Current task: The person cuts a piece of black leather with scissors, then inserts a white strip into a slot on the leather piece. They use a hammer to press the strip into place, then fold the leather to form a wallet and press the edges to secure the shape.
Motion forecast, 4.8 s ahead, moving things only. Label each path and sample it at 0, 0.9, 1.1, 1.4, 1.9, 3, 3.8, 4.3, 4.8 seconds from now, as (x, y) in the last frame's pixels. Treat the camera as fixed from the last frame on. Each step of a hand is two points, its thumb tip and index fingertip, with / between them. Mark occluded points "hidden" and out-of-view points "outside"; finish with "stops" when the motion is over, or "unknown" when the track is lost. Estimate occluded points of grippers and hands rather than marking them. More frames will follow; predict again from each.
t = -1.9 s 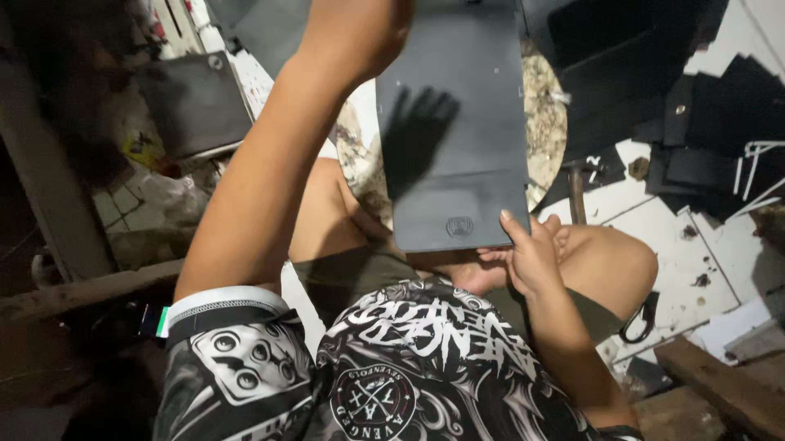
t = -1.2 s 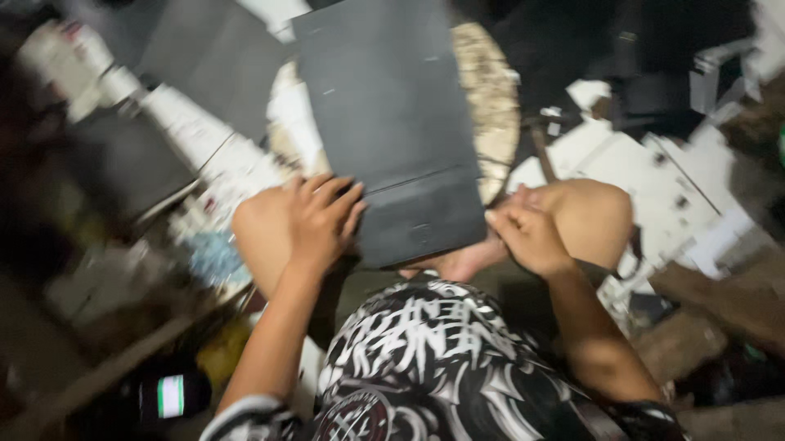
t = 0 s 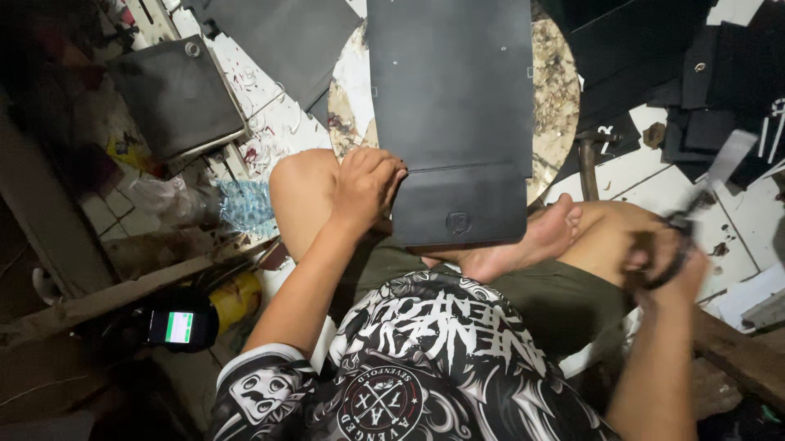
black-handled scissors: (687, 218) (444, 225) (447, 224) (445, 224) (448, 222) (438, 224) (695, 240) (529, 231) (509, 213)
left hand: (406, 175)/(401, 175) (399, 178)/(397, 178) (400, 178)/(398, 177) (401, 178)/(398, 179) (377, 181)/(378, 172) (395, 178)/(390, 179) (392, 224)/(387, 225) (381, 201)/(389, 180) (405, 161)/(402, 140)
right hand: (653, 231)/(642, 236) (471, 232)/(431, 263) (478, 229)/(430, 262) (472, 229)/(429, 260) (461, 233)/(433, 258) (459, 227)/(427, 261) (730, 228)/(710, 221) (483, 258)/(519, 216) (501, 232)/(519, 226)

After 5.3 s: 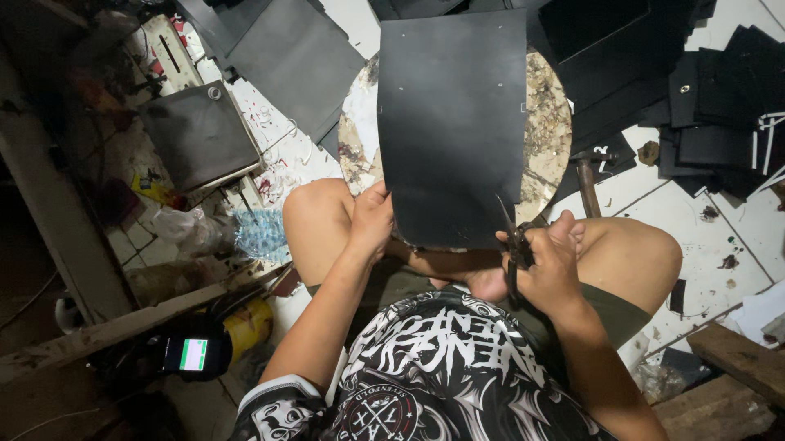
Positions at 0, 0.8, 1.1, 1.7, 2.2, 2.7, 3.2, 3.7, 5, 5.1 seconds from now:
large black leather panel with embossed flap: (453, 137) (454, 138) (454, 142) (454, 164) (445, 86) (492, 150) (488, 148) (491, 139) stops
black-handled scissors: (514, 240) (519, 241) (513, 243) (692, 223) (670, 235) (527, 260) (519, 276) (492, 265) (488, 262) (487, 261)
left hand: (408, 193)/(411, 194) (395, 195)/(402, 200) (374, 193)/(388, 197) (407, 263)/(406, 246) (429, 198)/(460, 183) (448, 271)/(443, 245) (472, 223)/(469, 222) (457, 228)/(457, 224) (454, 236)/(449, 237) (455, 237)/(448, 239)
right hand: (511, 256)/(523, 249) (509, 254)/(521, 246) (501, 264)/(511, 253) (640, 235)/(656, 238) (631, 242)/(632, 246) (572, 282)/(506, 286) (569, 295)/(509, 313) (535, 272)/(485, 304) (531, 276)/(480, 298) (528, 280)/(482, 300)

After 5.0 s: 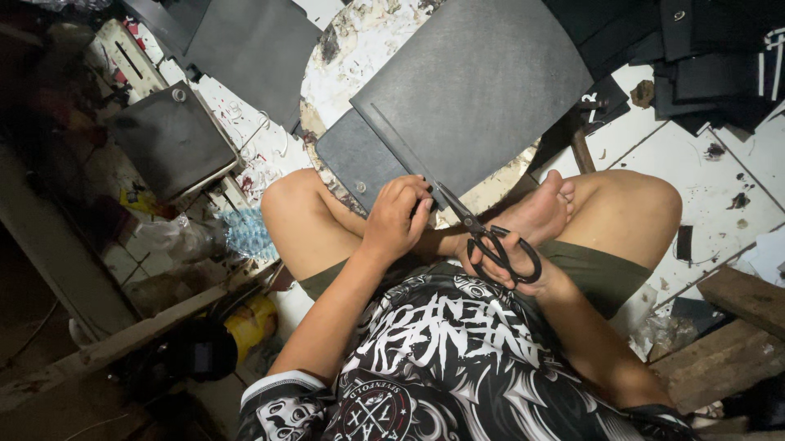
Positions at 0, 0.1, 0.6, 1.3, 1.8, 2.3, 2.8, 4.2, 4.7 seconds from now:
large black leather panel with embossed flap: (456, 100) (456, 98) (456, 111) (358, 122) (383, 162) (436, 190) (434, 190) (429, 198) (429, 198)
black-handled scissors: (476, 228) (475, 227) (704, 185) hidden hidden hidden outside stops
left hand: (432, 206)/(427, 207) (431, 207)/(426, 210) (390, 238)/(413, 204) (315, 250)/(326, 226) (363, 274)/(364, 253) (354, 255)/(385, 256) (390, 260)/(394, 258) (333, 211)/(318, 184) (314, 191)/(306, 178)
right hand: (519, 238)/(471, 266) (516, 242)/(473, 267) (733, 195)/(672, 204) (661, 254)/(660, 261) (664, 255)/(664, 254) (697, 191)/(702, 191) (507, 217)/(514, 207) (635, 154)/(639, 159) (698, 92)/(679, 107)

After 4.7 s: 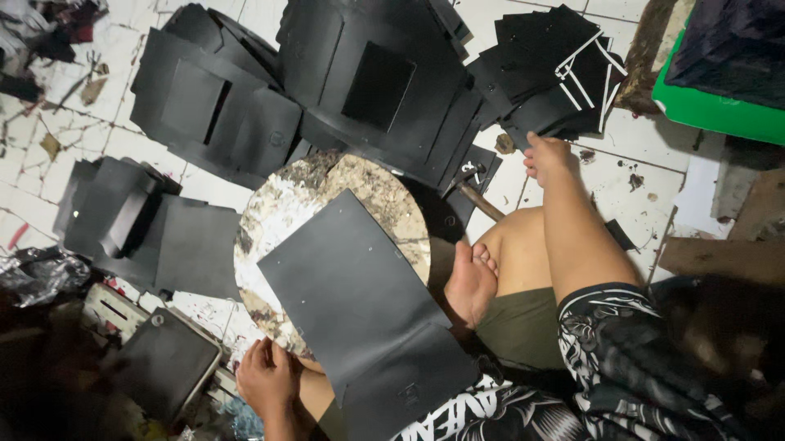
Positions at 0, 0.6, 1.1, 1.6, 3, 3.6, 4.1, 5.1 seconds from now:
small black leather pocket with snap and white strip: (542, 113) (563, 110) (384, 232) (373, 289) (390, 300) (370, 326) stops
left hand: (277, 355)/(269, 346) (271, 369)/(268, 346) (259, 361)/(242, 354) (332, 304)/(274, 276) (308, 318)/(308, 317) (327, 336)/(325, 338) (331, 332)/(325, 329) (323, 332)/(319, 331)
right hand: (528, 133)/(526, 146) (562, 122)/(562, 126) (414, 269)/(426, 262) (415, 290)/(414, 278) (427, 254)/(424, 253) (366, 319)/(354, 315) (368, 317)/(363, 321) (380, 312)/(376, 314)

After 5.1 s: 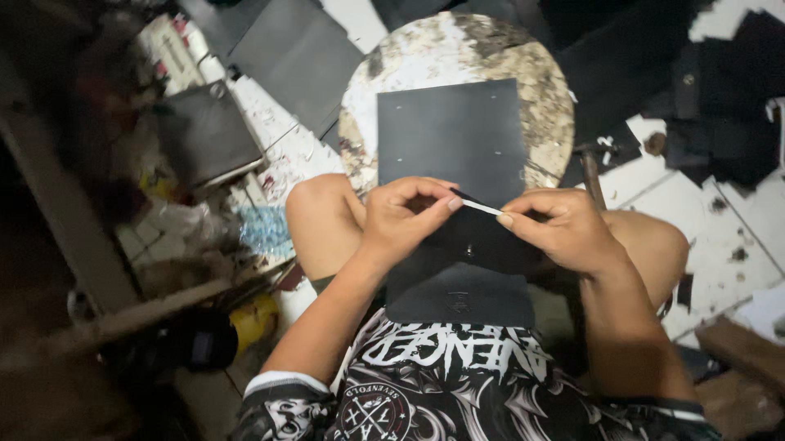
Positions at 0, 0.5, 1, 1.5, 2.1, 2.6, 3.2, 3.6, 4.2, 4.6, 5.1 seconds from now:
small black leather pocket with snap and white strip: (476, 235) (459, 232) (465, 225) (451, 226) (453, 224) (460, 225) (457, 236) (458, 256) (470, 243) (480, 250) (477, 241)
left hand: (458, 207)/(453, 205) (432, 211)/(431, 203) (438, 201)/(439, 195) (430, 206)/(430, 196) (436, 202)/(430, 200) (436, 202)/(429, 200) (441, 210)/(430, 201) (457, 231)/(458, 206) (436, 241)/(447, 231) (475, 246)/(471, 242) (441, 239)/(443, 239)
right hand: (506, 224)/(501, 224) (495, 206)/(494, 206) (502, 190)/(499, 179) (493, 203)/(490, 202) (478, 213)/(473, 212) (481, 213)/(476, 214) (478, 222)/(474, 218) (469, 213)/(474, 221) (511, 222)/(551, 232) (505, 234)/(545, 241) (531, 213)/(525, 205)

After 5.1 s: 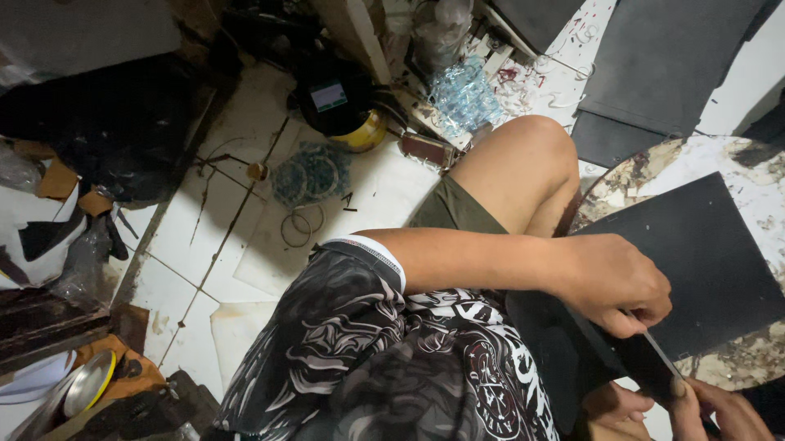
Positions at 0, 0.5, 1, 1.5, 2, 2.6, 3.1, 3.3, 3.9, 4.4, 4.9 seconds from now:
small black leather pocket with snap and white strip: (628, 353) (627, 343) (617, 326) (618, 315) (617, 303) (616, 302) (613, 299) (606, 296) stops
left hand: (638, 328)/(632, 327) (628, 308)/(623, 307) (610, 282)/(604, 284) (609, 267)/(608, 270) (584, 208)/(589, 183) (350, 121)/(310, 85) (352, 104)/(298, 87) (356, 78)/(314, 68) (374, 70)/(324, 38) (341, 68)/(336, 53) (337, 70)/(305, 63)
right hand: (682, 394)/(681, 382) (688, 385)/(687, 374) (692, 356)/(684, 358) (688, 338)/(694, 355) (689, 328)/(688, 331) (689, 325)/(691, 328) (685, 327)/(684, 329) (678, 324)/(677, 327) (668, 323)/(661, 321) (673, 313)/(669, 316) (677, 319)/(676, 320)

